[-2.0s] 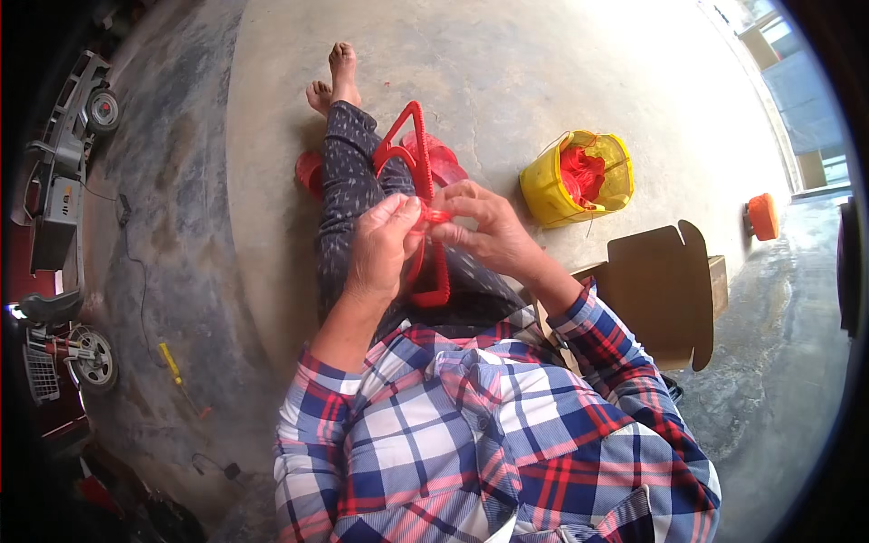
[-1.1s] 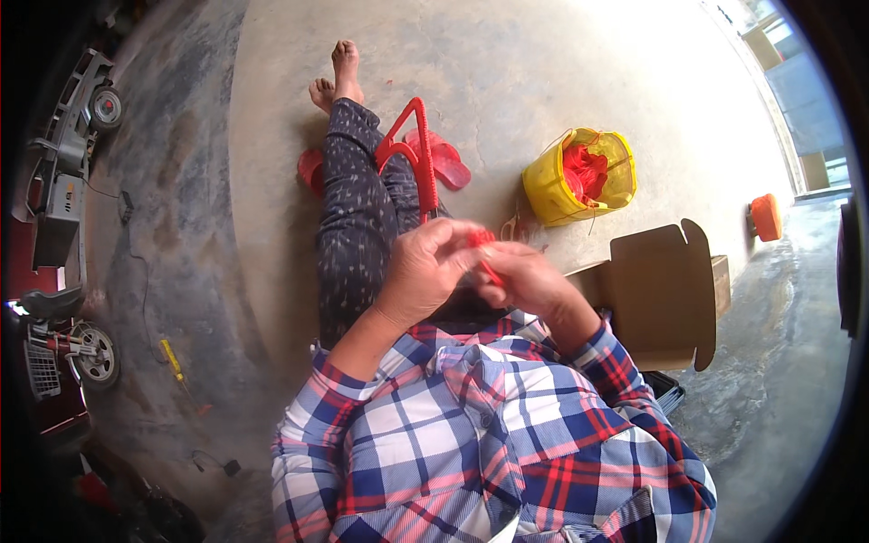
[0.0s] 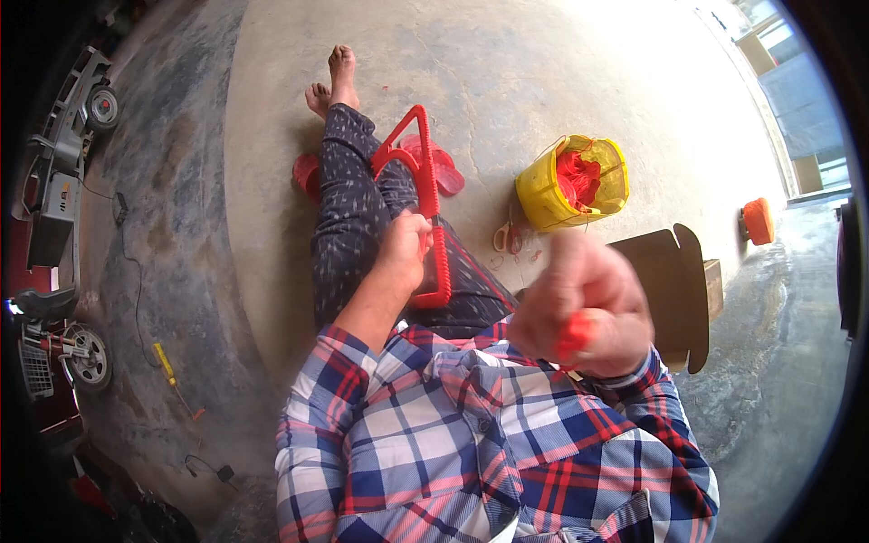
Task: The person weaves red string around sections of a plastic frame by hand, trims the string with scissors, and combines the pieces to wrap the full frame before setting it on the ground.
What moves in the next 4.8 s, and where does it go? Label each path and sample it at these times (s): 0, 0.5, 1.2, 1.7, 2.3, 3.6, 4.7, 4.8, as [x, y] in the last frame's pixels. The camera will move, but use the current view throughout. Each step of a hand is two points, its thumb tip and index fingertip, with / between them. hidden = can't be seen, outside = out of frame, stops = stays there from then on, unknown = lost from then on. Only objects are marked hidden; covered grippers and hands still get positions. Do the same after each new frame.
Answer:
bundle of red string: [577, 333] [465, 248] [638, 122] [724, 204] [442, 241] [461, 209] [457, 227] [451, 218]
left hand: [424, 223]/[428, 210] [401, 231]/[396, 244] [420, 206]/[423, 207] [423, 221]/[430, 210] [436, 230]/[442, 225] [436, 226]/[444, 207] [430, 221]/[439, 215] [431, 221]/[441, 215]
right hand: [586, 322]/[576, 294] [476, 247]/[468, 242] [653, 120]/[629, 108] [729, 205]/[720, 197] [463, 231]/[446, 243] [466, 211]/[463, 216] [434, 243]/[433, 254] [446, 226]/[439, 238]

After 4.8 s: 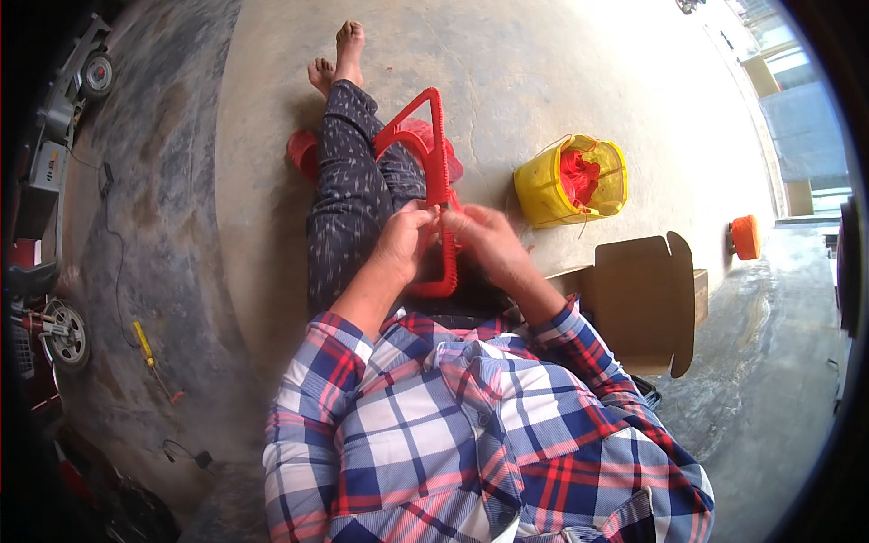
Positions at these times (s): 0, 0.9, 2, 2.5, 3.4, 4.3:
red string-wrapped hanger frame: [439, 194] [431, 178] [439, 188] [427, 189] stops
bundle of red string: [455, 205] [522, 202] [537, 135] [654, 216] [426, 211] [670, 315]
left hand: [432, 206]/[442, 201] [433, 218]/[432, 177] [432, 184]/[436, 195] [419, 214]/[423, 192] [397, 223]/[402, 214] [422, 211]/[431, 199]
right hand: [450, 212]/[441, 225] [519, 215]/[504, 230] [551, 147]/[524, 130] [653, 214]/[644, 225] [474, 200]/[468, 201] [692, 311]/[654, 283]

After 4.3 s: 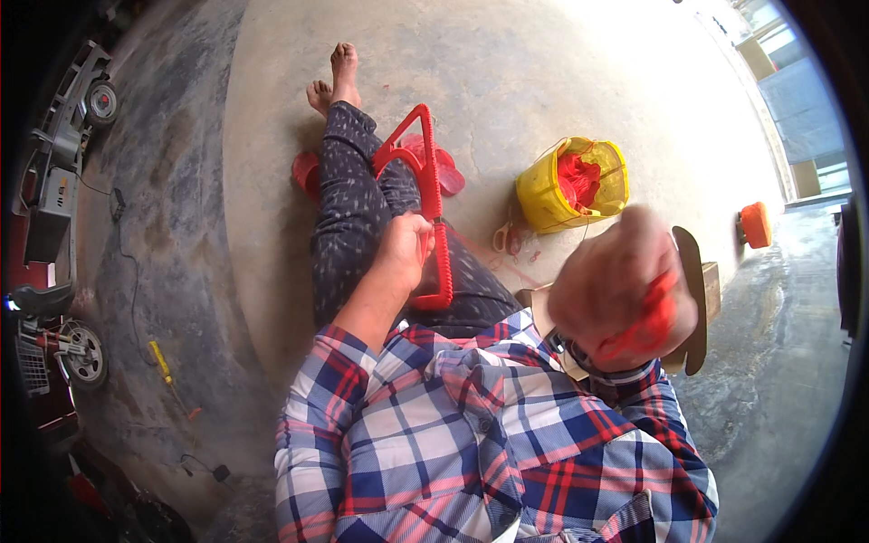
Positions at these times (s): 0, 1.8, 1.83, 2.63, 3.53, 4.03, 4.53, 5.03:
bundle of red string: [649, 316] [571, 210] [562, 209] [443, 238] [562, 164] [474, 212] [505, 210] [459, 247]
left hand: [424, 226]/[432, 213] [435, 226]/[425, 210] [445, 232]/[434, 213] [421, 238]/[417, 230] [425, 223]/[431, 203] [433, 227]/[440, 206] [428, 226]/[427, 206] [397, 219]/[394, 228]
right hand: [672, 311]/[630, 284] [595, 200]/[584, 214] [572, 206]/[561, 223] [445, 250]/[445, 243] [588, 146]/[570, 142] [481, 205]/[477, 205] [490, 231]/[495, 221] [474, 244]/[462, 240]

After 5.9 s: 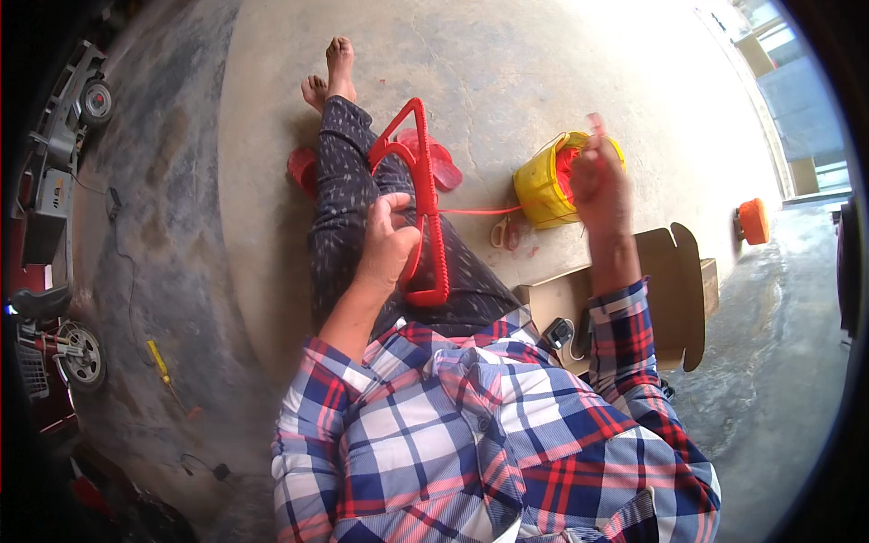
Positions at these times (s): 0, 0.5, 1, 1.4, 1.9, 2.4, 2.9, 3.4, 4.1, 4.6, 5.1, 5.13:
red string-wrapped hanger frame: [426, 202] [428, 203] [428, 204] [423, 200] [424, 201] [425, 202] [418, 173] [423, 200] stops
bundle of red string: [596, 141] [506, 180] [499, 249] [501, 212] [437, 231] [550, 140] [667, 193] [442, 221] [564, 116] [615, 206] [426, 227] [411, 217]
left hand: [417, 226]/[411, 204] [429, 217]/[434, 206] [422, 225]/[428, 217] [436, 228]/[426, 215] [412, 253]/[414, 248] [447, 235]/[422, 207] [450, 225]/[437, 177] [423, 242]/[420, 238] [428, 220]/[417, 200] [427, 218]/[428, 205] [419, 228]/[421, 228] [406, 221]/[407, 221]
right hand: [596, 144]/[583, 142] [501, 190]/[499, 200] [501, 255]/[505, 266] [507, 219]/[492, 238] [440, 244]/[439, 242] [559, 128]/[532, 139] [678, 173]/[642, 219] [437, 250]/[434, 242] [594, 92]/[573, 96] [618, 201]/[606, 218] [490, 204]/[468, 230] [498, 192]/[476, 211]

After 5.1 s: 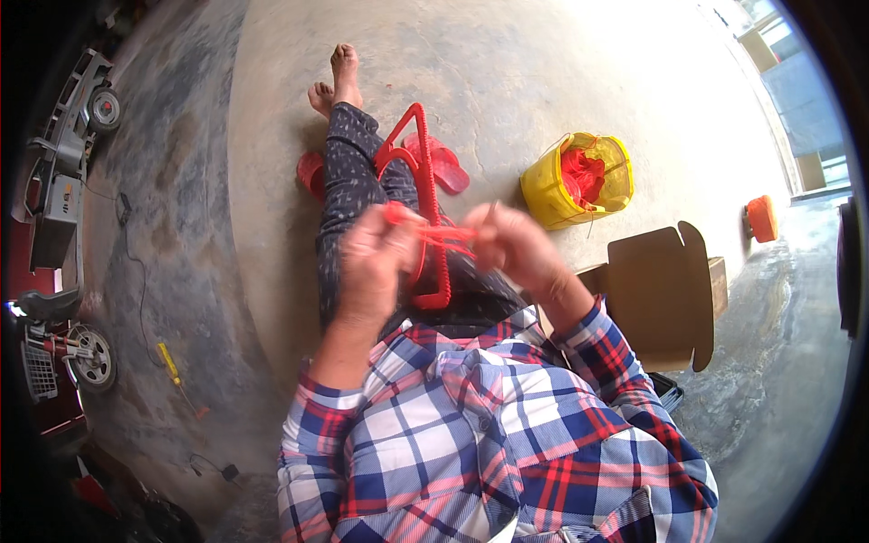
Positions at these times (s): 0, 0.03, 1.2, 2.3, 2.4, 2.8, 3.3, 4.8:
red string-wrapped hanger frame: [428, 204] [428, 204] [430, 207] [438, 200] [455, 188] stops
bundle of red string: [428, 231] [412, 222] [486, 241] [532, 184] [513, 217] [439, 271] [380, 300] [347, 303]
scissors: [513, 235] [513, 235] [513, 235] [513, 235] [513, 235] [510, 236] [507, 238] [493, 222]
left hand: [421, 232]/[422, 232] [407, 225]/[408, 225] [455, 245]/[435, 211] [450, 243]/[418, 207] [461, 247]/[431, 205] [431, 248]/[435, 237] [377, 260]/[384, 247] [345, 284]/[347, 260]
right hand: [491, 207]/[470, 233] [499, 195]/[478, 214] [514, 223]/[502, 226] [542, 178]/[536, 186] [517, 203]/[513, 209] [504, 216]/[491, 213] [495, 258]/[498, 260] [451, 268]/[463, 260]

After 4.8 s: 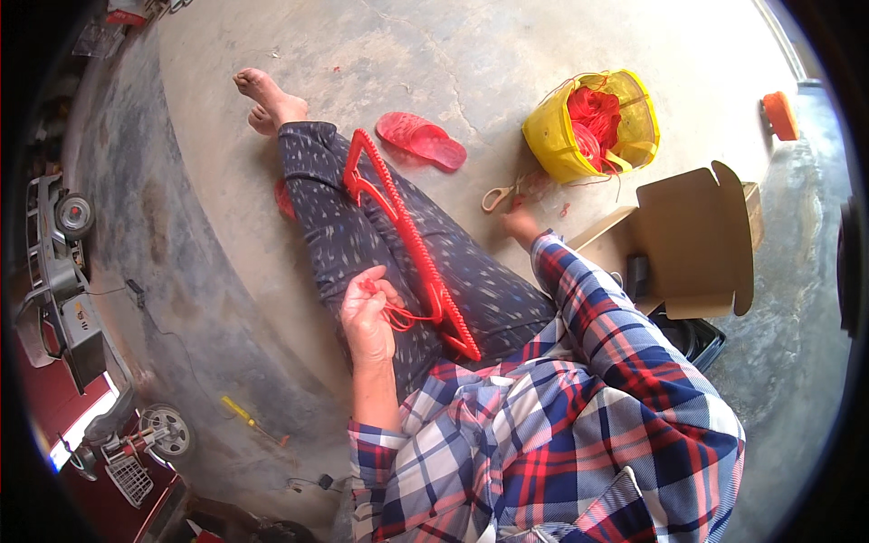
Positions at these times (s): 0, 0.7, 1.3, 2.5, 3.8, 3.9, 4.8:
red string-wrapped hanger frame: [414, 247] [414, 247] [414, 247] [414, 247] [335, 298] [338, 298] [386, 286]
bundle of red string: [390, 310] [407, 302] [395, 317] [404, 309] [340, 348] [341, 349] [391, 348]
scissors: [505, 195] [505, 195] [505, 195] [505, 195] [491, 209] [496, 210] [530, 218]
left hand: [382, 294]/[379, 268] [392, 292]/[389, 267] [386, 301]/[385, 280] [401, 289]/[400, 270] [335, 333]/[333, 333] [337, 335]/[333, 332] [361, 313]/[361, 312]
right hand: [499, 216]/[510, 203] [510, 213]/[512, 216] [499, 221]/[499, 220] [504, 212]/[504, 213] [498, 221]/[490, 212] [502, 224]/[494, 214] [527, 223]/[528, 227]

